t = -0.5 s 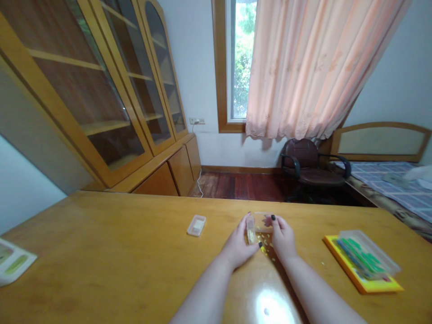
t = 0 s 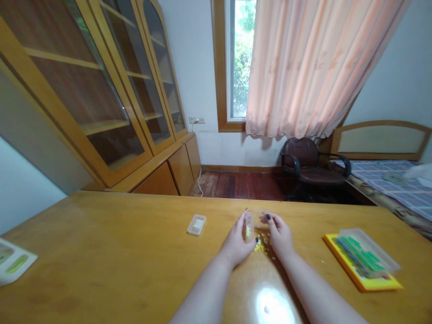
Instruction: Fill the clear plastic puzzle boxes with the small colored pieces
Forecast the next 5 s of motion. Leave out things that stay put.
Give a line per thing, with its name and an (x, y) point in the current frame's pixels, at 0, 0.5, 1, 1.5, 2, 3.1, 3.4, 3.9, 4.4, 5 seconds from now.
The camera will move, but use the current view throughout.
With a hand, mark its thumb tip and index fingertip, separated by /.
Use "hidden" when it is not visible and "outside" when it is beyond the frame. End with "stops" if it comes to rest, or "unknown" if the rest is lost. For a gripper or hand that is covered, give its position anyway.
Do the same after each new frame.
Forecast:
clear hinged plastic box: (254, 224) (257, 231) (248, 221) (245, 220) (245, 219) (246, 222) (242, 220) (231, 217) (233, 214) (227, 215)
left hand: (254, 242)/(246, 211) (252, 246)/(257, 217) (253, 234)/(239, 210) (247, 225)/(233, 208) (249, 225)/(235, 208) (249, 228)/(238, 210) (244, 226)/(235, 211) (231, 227)/(228, 214) (243, 234)/(241, 215) (242, 233)/(240, 216)
right hand: (269, 217)/(264, 215) (274, 216)/(266, 213) (261, 228)/(255, 218) (252, 235)/(249, 220) (253, 230)/(252, 219) (254, 230)/(252, 221) (254, 228)/(253, 218) (257, 225)/(255, 218) (256, 226)/(253, 219) (256, 226)/(253, 221)

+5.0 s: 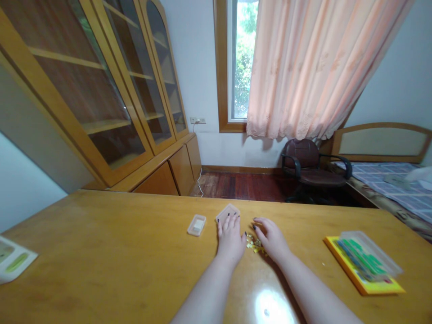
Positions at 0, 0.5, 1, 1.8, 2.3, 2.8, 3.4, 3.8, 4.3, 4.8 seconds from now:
clear plastic box with green pieces: (369, 254) (369, 254) (369, 254) (343, 228) (327, 212) (268, 242) (264, 229) (260, 229) stops
left hand: (242, 234)/(240, 217) (239, 230)/(235, 216) (240, 229)/(239, 216) (240, 229)/(241, 219) (240, 227)/(244, 218) (253, 236)/(256, 220) (264, 249)/(259, 220) (259, 242)/(253, 215) (264, 253)/(249, 214) (261, 248)/(256, 216)

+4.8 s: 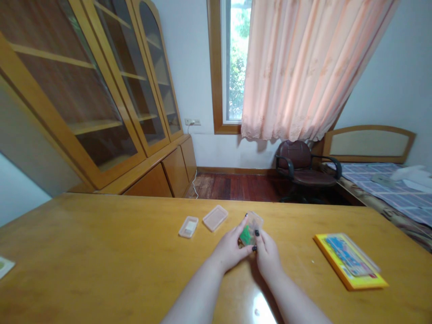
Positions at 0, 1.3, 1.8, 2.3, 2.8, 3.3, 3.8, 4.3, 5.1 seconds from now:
right hand: (256, 234)/(248, 230) (258, 235)/(254, 221) (255, 237)/(259, 219) (254, 238)/(258, 219) (256, 239)/(259, 219) (258, 238)/(259, 219) (253, 237)/(252, 219) (256, 239)/(252, 223) (257, 239)/(252, 223)

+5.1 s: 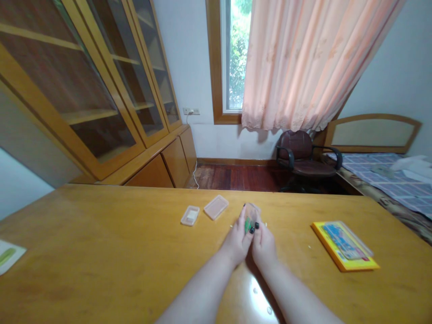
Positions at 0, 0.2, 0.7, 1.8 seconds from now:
clear plastic box with green pieces: (252, 218) (249, 219) (243, 219) (241, 224)
left hand: (253, 231)/(245, 208) (249, 227)/(242, 207) (247, 224)/(239, 206) (246, 221)/(243, 216)
right hand: (255, 227)/(252, 212) (253, 226)/(250, 210) (251, 231)/(246, 215) (250, 230)/(244, 222)

